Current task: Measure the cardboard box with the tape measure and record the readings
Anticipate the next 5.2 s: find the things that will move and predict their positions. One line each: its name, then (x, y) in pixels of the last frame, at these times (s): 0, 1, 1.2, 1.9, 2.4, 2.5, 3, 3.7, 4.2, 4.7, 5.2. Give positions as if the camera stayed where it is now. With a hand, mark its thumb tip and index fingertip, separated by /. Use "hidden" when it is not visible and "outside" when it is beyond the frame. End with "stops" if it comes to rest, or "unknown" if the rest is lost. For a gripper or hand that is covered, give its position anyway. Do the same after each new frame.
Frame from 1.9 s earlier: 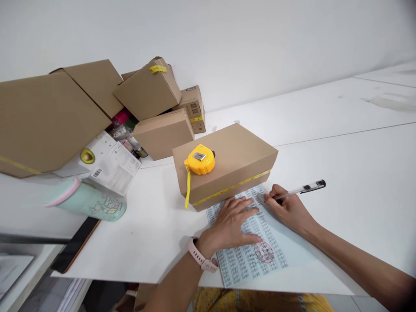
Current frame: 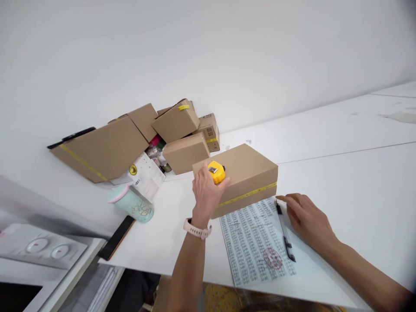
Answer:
yellow tape measure: (216, 172) (180, 182) (176, 185) (185, 181) (183, 182) (183, 182) (241, 255) (259, 208) (261, 210) (207, 231) (189, 195)
left hand: (227, 178)/(210, 161) (175, 174)/(181, 177) (171, 177)/(177, 181) (179, 175)/(186, 178) (177, 175)/(184, 180) (178, 175)/(184, 181) (236, 264)/(242, 232) (253, 195)/(259, 198) (258, 197)/(259, 198) (213, 234)/(201, 215) (186, 193)/(186, 187)
right hand: (291, 208)/(277, 201) (260, 139)/(268, 148) (255, 148)/(260, 156) (251, 150)/(256, 159) (252, 150)/(258, 159) (252, 150)/(257, 160) (232, 141)/(241, 150) (225, 148)/(223, 154) (224, 149)/(223, 155) (270, 139)/(262, 142) (249, 143)/(252, 147)

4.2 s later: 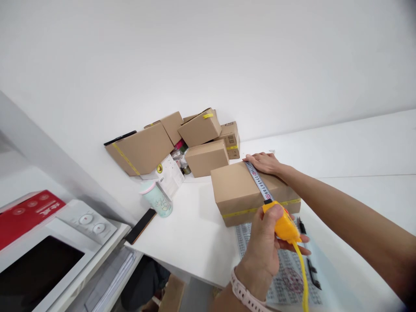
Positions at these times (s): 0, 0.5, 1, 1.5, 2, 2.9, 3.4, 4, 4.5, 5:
cardboard box with yellow tape stripe: (254, 191) (254, 191) (257, 181) (256, 181) (257, 181) (256, 181) (256, 186) (247, 182) stops
yellow tape measure: (283, 223) (223, 235) (208, 197) (273, 262) (281, 265) (280, 270) (208, 226) (229, 236) (266, 261) (231, 170)
left hand: (281, 205)/(282, 209) (232, 234)/(220, 216) (210, 192)/(208, 188) (289, 274)/(274, 245) (294, 274)/(278, 242) (292, 285)/(265, 240) (210, 223)/(206, 209) (243, 244)/(230, 218) (281, 290)/(250, 220) (237, 178)/(231, 161)
right hand: (246, 157)/(244, 162) (297, 150)/(288, 153) (273, 153)/(276, 157) (271, 152)/(260, 150) (274, 156)/(253, 154) (273, 154)/(255, 149) (277, 158)/(282, 154) (296, 166)/(290, 158) (314, 196)/(305, 206) (292, 225)/(299, 225)

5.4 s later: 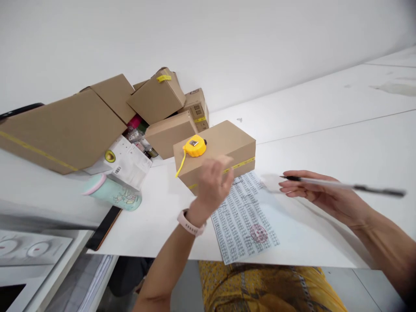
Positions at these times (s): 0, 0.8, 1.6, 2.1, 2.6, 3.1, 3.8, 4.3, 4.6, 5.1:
black and clear pen: (341, 185) (291, 178) (286, 181) (284, 180) (285, 180) (285, 180) stops
left hand: (228, 167)/(232, 159) (249, 198)/(251, 194) stops
right hand: (299, 179)/(284, 176) (255, 184)/(261, 187) (256, 189)/(265, 194) (255, 189)/(266, 194) (256, 189)/(266, 194) (257, 188)/(267, 194) (258, 188)/(267, 193) stops

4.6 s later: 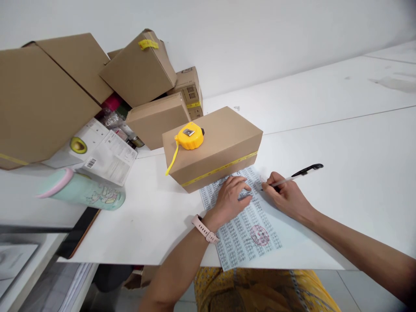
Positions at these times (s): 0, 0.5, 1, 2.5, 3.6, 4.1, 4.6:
yellow tape measure: (190, 136) (190, 136) (190, 136) (197, 134) (149, 155) (153, 154) (223, 224)
black and clear pen: (293, 177) (293, 176) (292, 176) (282, 206) stops
left hand: (249, 196)/(251, 193) (249, 196)/(251, 193) (249, 196)/(251, 193) (188, 116)/(194, 118) (136, 146)/(147, 150) (141, 144)/(152, 150) (219, 258)/(225, 218)
right hand: (262, 185)/(271, 191) (263, 185)/(271, 190) (262, 185)/(271, 190) (300, 148)/(285, 147) (236, 114)/(240, 122) (235, 117)/(239, 126) (214, 90)/(223, 102)

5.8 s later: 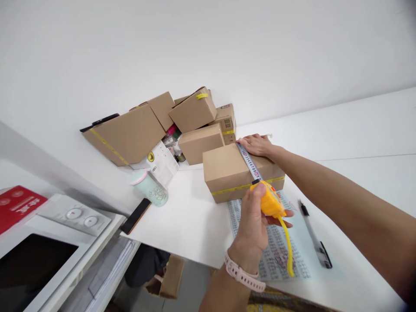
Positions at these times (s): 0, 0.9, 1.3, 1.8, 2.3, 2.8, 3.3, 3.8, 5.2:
cardboard box with yellow tape stripe: (240, 172) (245, 168) (261, 168) (259, 167) (258, 169) (258, 170) (258, 170) (257, 170) (252, 155)
yellow tape measure: (269, 200) (203, 195) (210, 187) (297, 265) (309, 272) (309, 274) (307, 272) (306, 274) (241, 205)
left hand: (264, 183)/(271, 190) (202, 189)/(201, 183) (211, 181)/(208, 173) (302, 262)/(283, 230) (319, 278)/(290, 236) (321, 281)/(288, 237) (319, 278)/(290, 238) (318, 276)/(290, 237) (245, 212)/(236, 185)
right hand: (238, 142)/(237, 145) (278, 145)/(270, 146) (281, 128)/(282, 138) (284, 137)/(264, 126) (281, 139)/(257, 138) (279, 139)/(257, 138) (279, 138)/(258, 138) (280, 139)/(262, 134) (304, 216)/(299, 206)

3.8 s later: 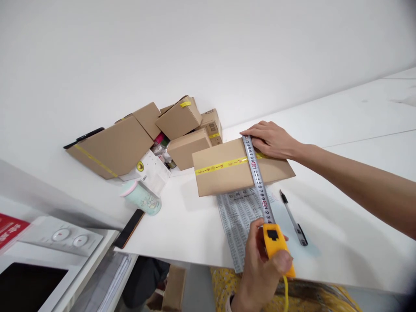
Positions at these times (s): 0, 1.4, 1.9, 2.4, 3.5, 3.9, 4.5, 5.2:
cardboard box with yellow tape stripe: (240, 167) (235, 154) stops
yellow tape measure: (277, 248) (227, 200) (225, 191) stops
black and clear pen: (293, 218) (296, 215) (331, 194) (304, 185) (300, 188) (300, 186) stops
left hand: (286, 248)/(269, 222) (232, 207)/(221, 183) (247, 198)/(247, 184) (263, 197)/(264, 193) stops
right hand: (252, 138)/(237, 134) (282, 202)/(278, 195) (302, 180)/(297, 190) (270, 192)/(278, 195) (270, 193)/(282, 199) stops

